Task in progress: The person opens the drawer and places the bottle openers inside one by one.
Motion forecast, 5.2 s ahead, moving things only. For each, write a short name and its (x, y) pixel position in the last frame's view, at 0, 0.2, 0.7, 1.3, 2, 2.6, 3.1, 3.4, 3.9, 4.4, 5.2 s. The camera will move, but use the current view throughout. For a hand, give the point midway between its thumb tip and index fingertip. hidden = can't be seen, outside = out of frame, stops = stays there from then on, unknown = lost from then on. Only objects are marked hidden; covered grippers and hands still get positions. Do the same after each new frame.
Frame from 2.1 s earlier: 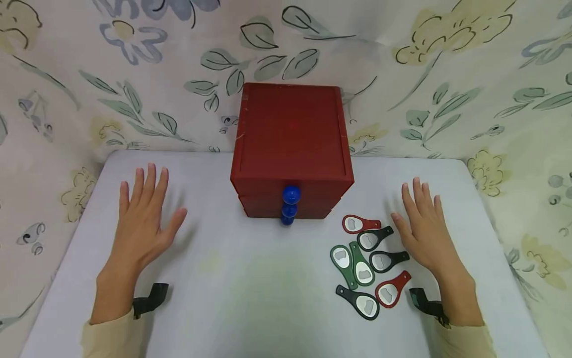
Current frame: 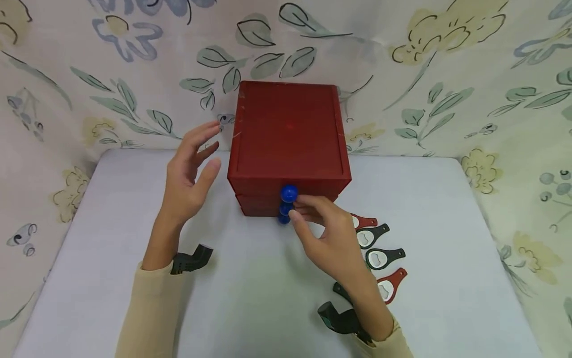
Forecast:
red drawer with blue knob: (289, 187) (289, 187) (289, 187) (289, 186) (289, 189) (289, 195) (290, 199) (290, 202) (291, 207) (290, 214) (289, 222)
left hand: (218, 144) (220, 138) (227, 141) (230, 145) stops
right hand: (292, 209) (286, 205) (282, 202) (283, 202) (283, 205) (284, 217) (284, 225) (285, 230) (286, 242) (284, 258) (281, 276)

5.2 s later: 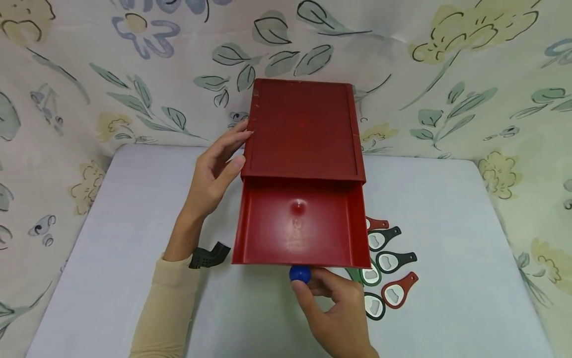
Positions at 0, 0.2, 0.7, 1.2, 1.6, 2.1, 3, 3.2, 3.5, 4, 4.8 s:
right hand: (293, 277) (293, 280) (293, 286) (291, 289) (291, 291) (296, 303) (347, 306) (351, 309) (355, 311) (358, 316) (359, 311)

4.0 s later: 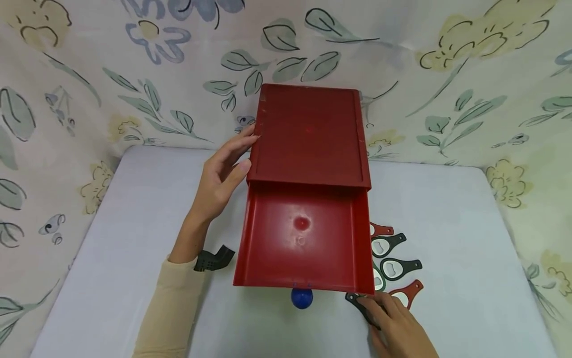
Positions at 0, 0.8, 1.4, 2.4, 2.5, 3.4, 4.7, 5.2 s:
black bottle opener: (366, 310) (366, 310) (366, 311) (372, 309) (378, 306) (404, 271) (382, 231) (349, 220)
right hand: (361, 322) (363, 317) (362, 318) (371, 313) (377, 309) (399, 273) (382, 234) (356, 225)

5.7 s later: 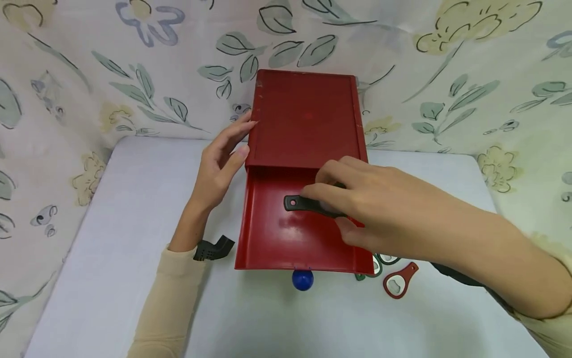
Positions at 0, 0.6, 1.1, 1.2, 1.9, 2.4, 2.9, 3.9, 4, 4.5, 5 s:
black bottle opener: (316, 205) (296, 207) (292, 216) stops
right hand: (321, 214) (302, 214) (300, 211) (304, 212) (348, 208) (380, 216) (398, 253) (385, 294) (386, 293) (392, 296) (393, 300)

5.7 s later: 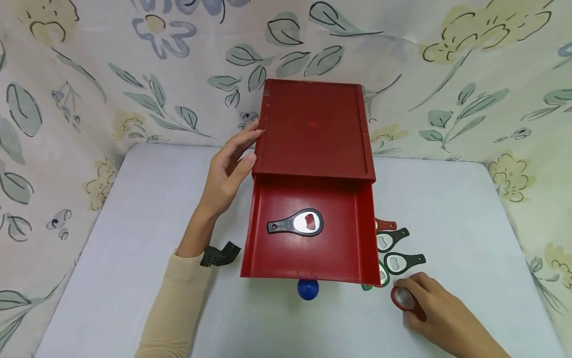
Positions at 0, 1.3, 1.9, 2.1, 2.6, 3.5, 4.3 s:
red bottle opener: (408, 301) (407, 295) (408, 282) (409, 279) (409, 267) (407, 253) (356, 240)
right hand: (402, 306) (403, 296) (395, 283) (396, 280) (402, 269) (394, 255) (350, 246)

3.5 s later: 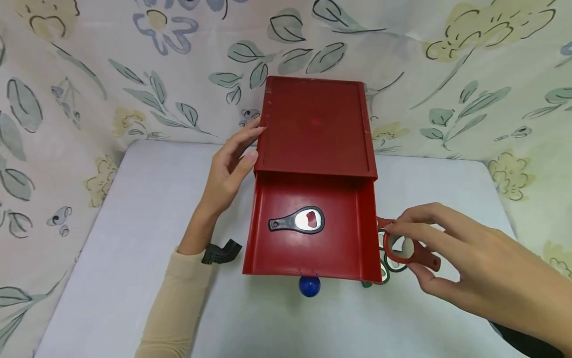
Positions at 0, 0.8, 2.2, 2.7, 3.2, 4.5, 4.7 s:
red bottle opener: (409, 251) (358, 237) (307, 250) (303, 254) stops
right hand: (396, 253) (353, 244) (302, 260) (308, 255) (317, 275) (332, 342) (327, 349)

